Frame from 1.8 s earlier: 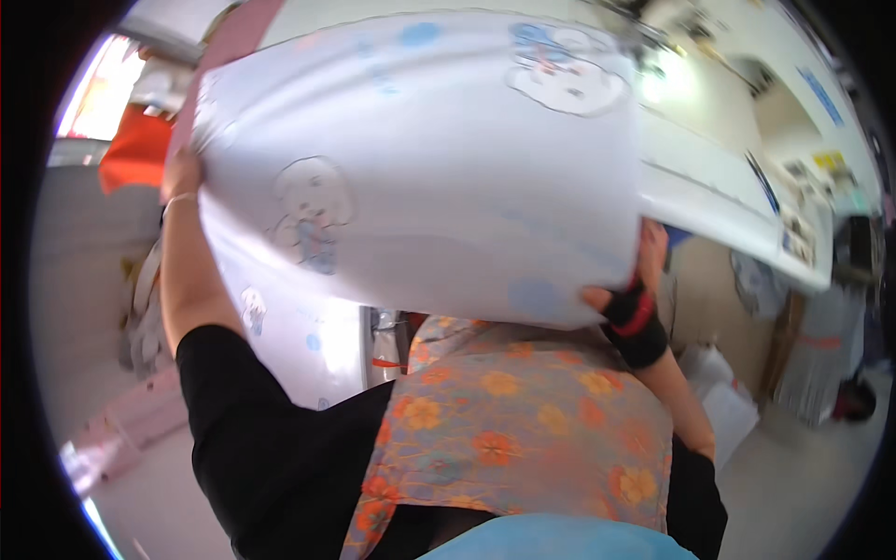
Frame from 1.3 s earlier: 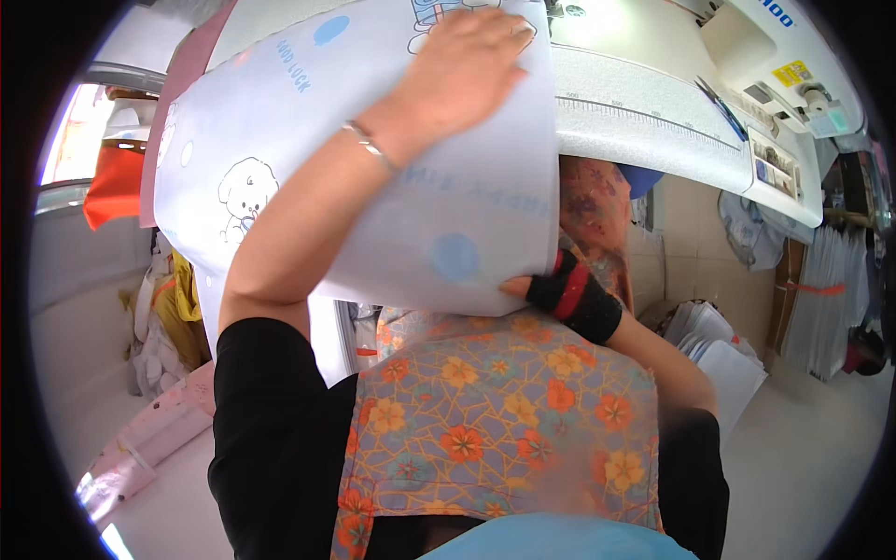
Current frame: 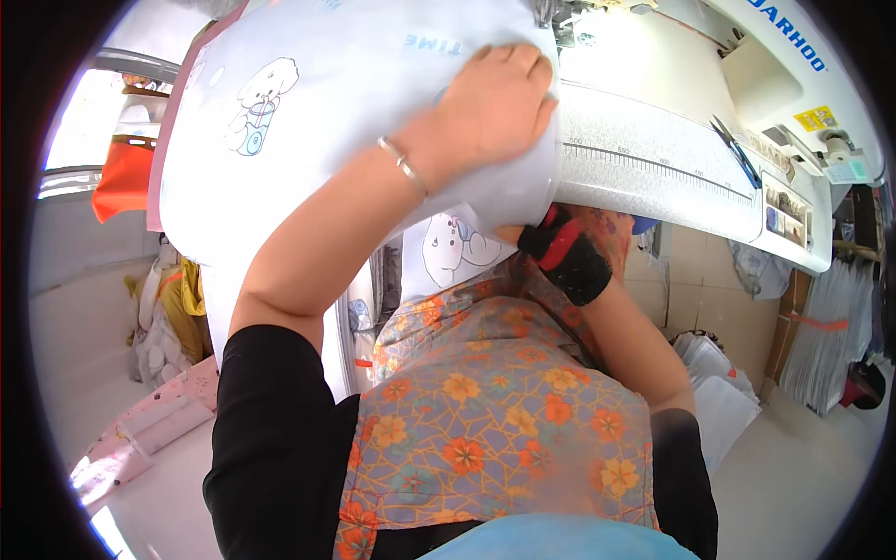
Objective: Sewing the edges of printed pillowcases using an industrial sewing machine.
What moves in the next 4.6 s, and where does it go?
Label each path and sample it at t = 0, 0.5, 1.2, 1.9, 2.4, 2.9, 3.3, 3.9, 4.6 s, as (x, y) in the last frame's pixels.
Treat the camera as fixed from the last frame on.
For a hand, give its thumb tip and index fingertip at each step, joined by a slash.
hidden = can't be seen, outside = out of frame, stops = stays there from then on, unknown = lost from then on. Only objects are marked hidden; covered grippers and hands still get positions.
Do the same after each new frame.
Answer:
white puppy-print pillowcase: (343, 112) (342, 142) (340, 129) (337, 120) (341, 189) (325, 201) (296, 199) (364, 146) (334, 118)
left hand: (544, 98)/(539, 65) (532, 94)/(532, 59) (536, 94)/(536, 63) (528, 94)/(534, 60) (313, 271)/(365, 240) (197, 287)/(202, 257) (96, 257)/(102, 235) (164, 219)/(145, 238) (530, 121)/(529, 79)
right hand: (492, 231)/(487, 208) (483, 251)/(475, 224) (493, 257)/(483, 239) (501, 221)/(492, 200) (533, 194)/(526, 165) (575, 203)/(570, 166) (555, 210)/(554, 172) (499, 227)/(500, 187) (506, 208)/(508, 204)

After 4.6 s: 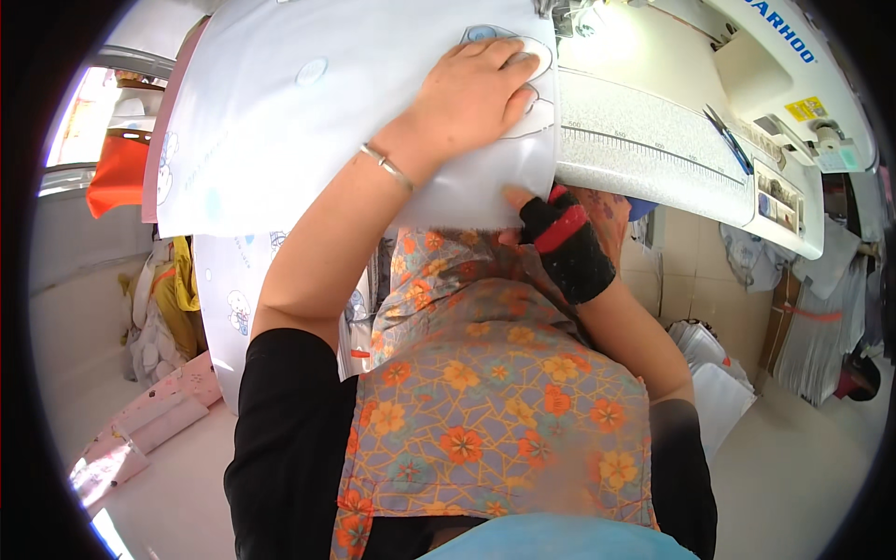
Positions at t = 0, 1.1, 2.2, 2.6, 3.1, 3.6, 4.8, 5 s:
white puppy-print pillowcase: (343, 98) (369, 88) (367, 30) (364, 20) (315, 64) (343, 160) (349, 138) (349, 124)
left hand: (534, 107)/(533, 68) (493, 169)/(515, 131) (248, 90)/(268, 61) (253, 90)/(270, 67) (265, 170)/(271, 154) (541, 129)/(526, 121) (538, 71)/(539, 34) (543, 96)/(541, 60)
right hand: (510, 189)/(511, 187) (552, 177)/(538, 144) (533, 86)/(532, 54) (533, 77)/(540, 45) (504, 193)/(497, 169) (487, 247)/(476, 235) (492, 239)/(485, 209) (491, 246)/(486, 213)

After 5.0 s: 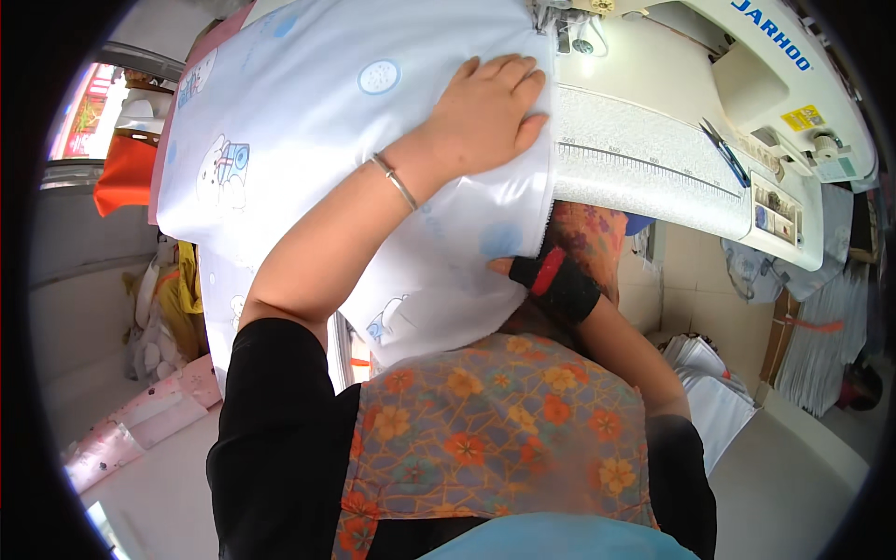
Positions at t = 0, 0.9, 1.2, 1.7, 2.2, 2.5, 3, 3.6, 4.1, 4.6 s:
white puppy-print pillowcase: (350, 140) (352, 153) (349, 137) (348, 109) (362, 116) (354, 109) (362, 79) (337, 54) (325, 137) (361, 184)
left hand: (537, 113)/(536, 77) (541, 122)/(539, 87) (540, 103)/(536, 71) (529, 97)/(529, 62) (478, 196)/(500, 157) (431, 192)/(462, 151) (242, 163)/(260, 129) (253, 138)/(271, 112) (350, 290)/(362, 258) (473, 323)/(482, 306)
right hand: (488, 261)/(483, 228) (502, 259)/(497, 235) (505, 243)/(495, 228) (516, 200)/(504, 195) (564, 215)/(565, 189) (540, 205)/(524, 172) (517, 170)/(527, 124) (511, 109)/(530, 58) (532, 88)/(532, 64) (556, 153)/(552, 123)

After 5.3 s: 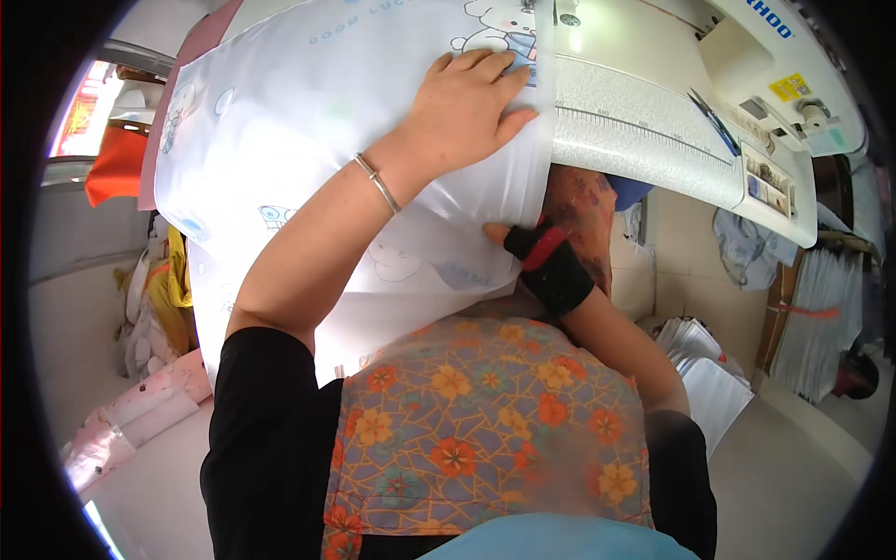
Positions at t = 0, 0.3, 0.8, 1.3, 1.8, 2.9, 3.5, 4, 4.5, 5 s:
white puppy-print pillowcase: (343, 161) (339, 131) (348, 103) (321, 131) (338, 110) (353, 96) (347, 77) (351, 112) (356, 100) (350, 77)
left hand: (524, 108)/(524, 72) (525, 64)/(525, 34) (534, 75)/(526, 36) (490, 82)/(494, 48) (492, 86)/(495, 44) (530, 67)/(526, 37) (518, 58)/(520, 24) (515, 99)/(524, 57) (534, 116)/(529, 69) (509, 202)/(519, 137)
right hand: (484, 224)/(489, 191) (487, 188)/(485, 170) (481, 230)/(480, 201) (495, 263)/(473, 231) (497, 156)/(506, 127) (491, 207)/(486, 188) (481, 217)/(474, 205) (517, 202)/(507, 178) (514, 194)/(523, 174) (518, 179)/(534, 151)

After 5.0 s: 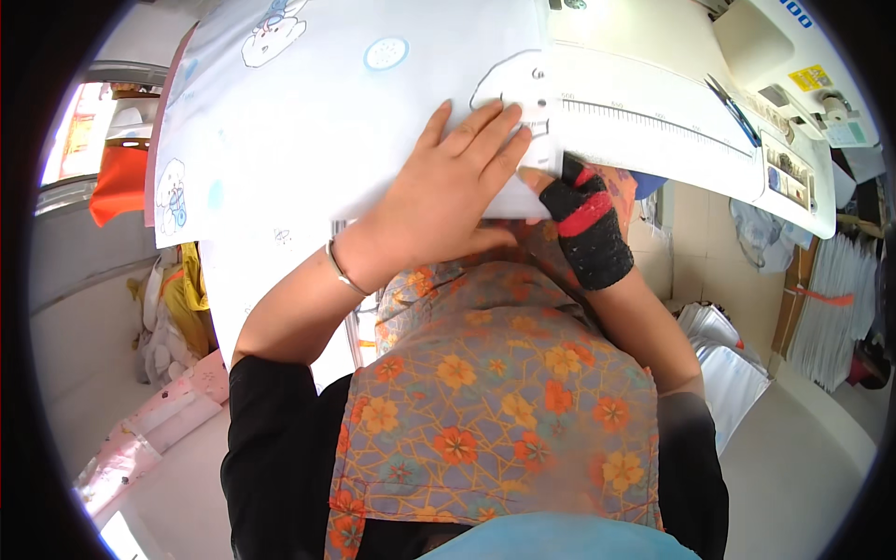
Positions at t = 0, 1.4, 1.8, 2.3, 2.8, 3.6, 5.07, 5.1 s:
white puppy-print pillowcase: (336, 84) (339, 47) (339, 18) (286, 77) (346, 181) (364, 167) (343, 104) (346, 100)
left hand: (516, 202)/(523, 134) (244, 110)/(263, 77) (254, 64)/(271, 40) (273, 172)/(279, 168) (523, 58)/(513, 39) (528, 26)/outside (545, 78)/(535, 30) (548, 84)/(538, 36)
right hand: (525, 178)/(540, 145) (512, 112)/(519, 56) (502, 69)/(518, 18) (509, 167)/(503, 131) (482, 225)/(474, 220) (475, 211)/(467, 192) (486, 238)/(473, 202) (487, 237)/(473, 198)

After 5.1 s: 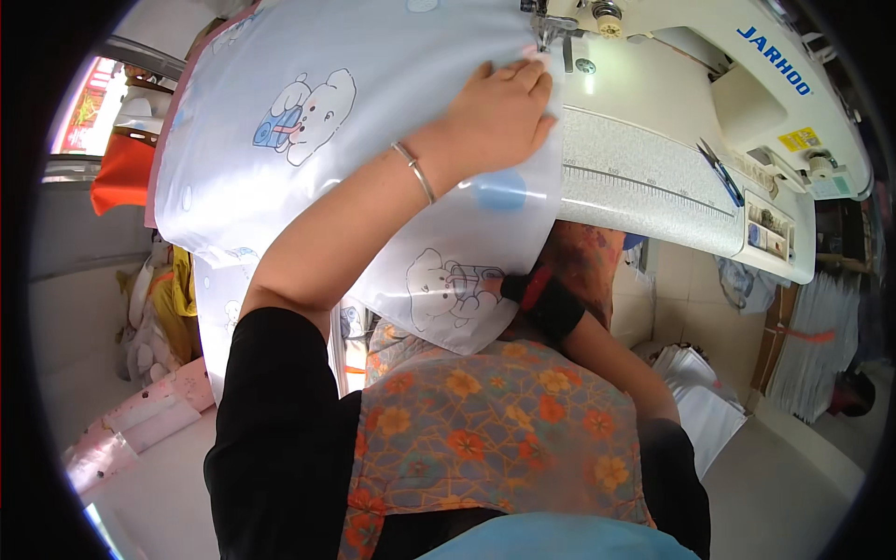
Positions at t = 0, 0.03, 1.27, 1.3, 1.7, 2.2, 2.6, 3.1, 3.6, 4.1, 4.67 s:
white puppy-print pillowcase: (364, 140) (368, 137) (359, 160) (360, 155) (353, 133) (360, 108) (357, 95) (353, 56) (322, 39) hidden hidden
left hand: (557, 141)/(553, 92) (559, 147)/(555, 98) (563, 163)/(556, 105) (563, 167)/(554, 110) (567, 163)/(555, 105) (547, 155)/(552, 105) (527, 155)/(546, 126) (517, 90)/(541, 72) (519, 65)/(532, 40) (430, 2)/outside (347, 265)/(321, 254)
right hand: (483, 283)/(474, 247) (485, 283)/(474, 244) (517, 269)/(508, 243) (510, 273)/(503, 251) (519, 256)/(516, 269) (576, 207)/(564, 189) (574, 190)/(548, 158) (557, 113)/(550, 81) (563, 104)/(554, 80) (573, 100)/(561, 88) (576, 149)/(556, 123)

